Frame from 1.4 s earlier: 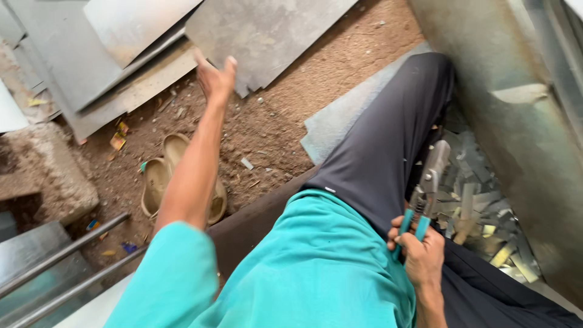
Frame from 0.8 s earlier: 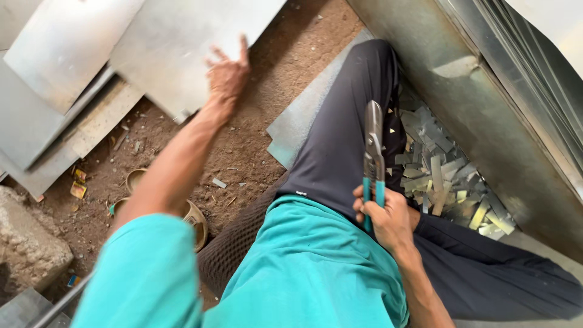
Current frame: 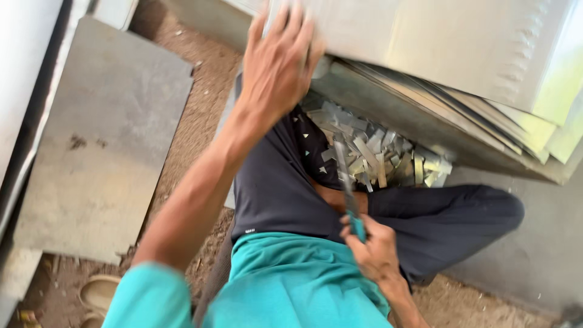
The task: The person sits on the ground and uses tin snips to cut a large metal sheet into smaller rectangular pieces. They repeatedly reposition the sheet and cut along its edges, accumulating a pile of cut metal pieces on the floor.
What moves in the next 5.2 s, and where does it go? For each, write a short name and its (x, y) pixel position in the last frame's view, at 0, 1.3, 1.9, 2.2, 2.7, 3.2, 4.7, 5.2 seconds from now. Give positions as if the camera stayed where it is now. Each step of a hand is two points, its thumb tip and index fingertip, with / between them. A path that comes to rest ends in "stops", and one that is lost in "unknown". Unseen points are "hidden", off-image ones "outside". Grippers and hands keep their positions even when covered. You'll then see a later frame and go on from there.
tin snips with teal handles: (349, 193) (382, 195) (373, 198) (400, 220) (397, 214) (400, 211) (393, 164) (397, 158)
large shiny metal sheet: (428, 41) (399, 137) (346, 128) (348, 129) (345, 138) (343, 141) (375, 122) (378, 121)
left hand: (321, 51)/(311, 35) (356, 140)/(347, 135) (342, 116)/(348, 125) (413, 162)/(408, 161) (413, 168)/(411, 167) (406, 170)/(405, 170) (345, 135)/(332, 110) (344, 135)/(335, 111)
right hand: (349, 232)/(345, 223) (374, 238)/(368, 223) (381, 242)/(374, 229) (375, 261)/(368, 225) (370, 253)/(370, 220) (376, 240)/(370, 231) (409, 209)/(390, 188) (411, 196)/(404, 189)

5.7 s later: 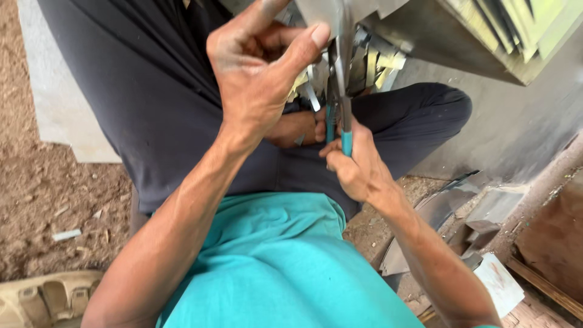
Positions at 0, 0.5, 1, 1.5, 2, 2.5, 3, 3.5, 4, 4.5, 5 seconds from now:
tin snips with teal handles: (339, 91) (342, 85) (355, 141) (371, 135) (375, 144) (372, 149) (376, 146) (316, 115) (316, 90) (333, 130) (350, 141)
large shiny metal sheet: (348, 11) (349, 9) outside (384, 19) (387, 46) (385, 53) (382, 55) (420, 55) (430, 53) (495, 25) outside
left hand: (319, 35)/outside (313, 32)/outside outside (420, 79)/(413, 79) (425, 110)/(420, 108) (435, 113)/(426, 104) (447, 104)/(440, 95) (331, 23)/(329, 9) (333, 13)/outside outside (537, 129)/(513, 121)
right hand: (337, 157)/(324, 121) (340, 151)/(329, 135) (340, 187)/(329, 175) (339, 186)/(334, 161) (347, 186)/(343, 165) (345, 190)/(344, 169) (346, 185)/(341, 171) (320, 178)/(303, 155) (317, 148)/(304, 119) (321, 170)/(317, 167) (332, 177)/(325, 172)

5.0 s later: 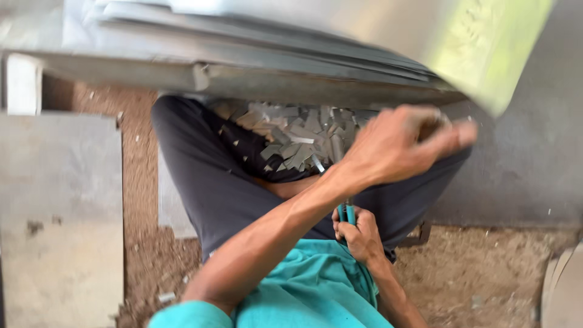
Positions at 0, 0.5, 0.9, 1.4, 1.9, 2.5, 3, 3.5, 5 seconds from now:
tin snips with teal handles: (343, 187) (337, 175) (323, 150) (321, 140) (379, 182) (322, 165) (327, 161) (337, 173) (349, 193)
large shiny metal sheet: (419, 32) (328, 55) (303, 60) (287, 71) (272, 87) (316, 103) (315, 112) (341, 119) (290, 107)
left hand: (435, 121)/(430, 124) (239, 117)/(242, 116) (240, 132)/(241, 120) (238, 137)/(227, 140) (237, 86)/(253, 86) (256, 113)/(265, 113) (258, 119)/(269, 121) (273, 84)/(273, 102) (271, 105)/(262, 100)
right hand: (336, 220)/(331, 217) (351, 210)/(345, 205) (352, 179)/(338, 169) (352, 150)/(353, 151) (396, 216)/(394, 214) (337, 205)/(324, 195) (343, 197)/(335, 188) (359, 207)/(347, 200) (370, 237)/(346, 213)

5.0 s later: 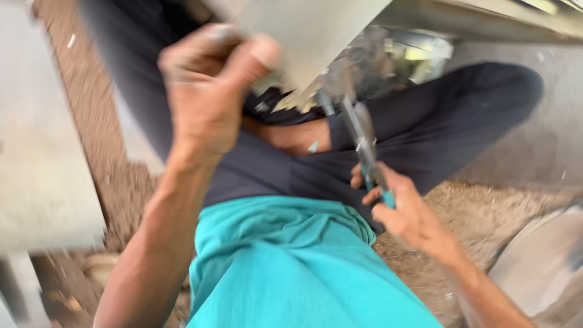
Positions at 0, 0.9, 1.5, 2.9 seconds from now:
tin snips with teal handles: (365, 153) (353, 100) (372, 142) (376, 144)
large shiny metal sheet: (310, 35) (313, 44) (296, 46) outside
left hand: (277, 30)/(262, 13) (299, 86)/(271, 47) (279, 65)/(273, 36) (393, 78)/(387, 58)
right hand: (380, 211)/(357, 175) (377, 156)/(360, 143) (383, 191)/(371, 188) (367, 184)/(367, 176)

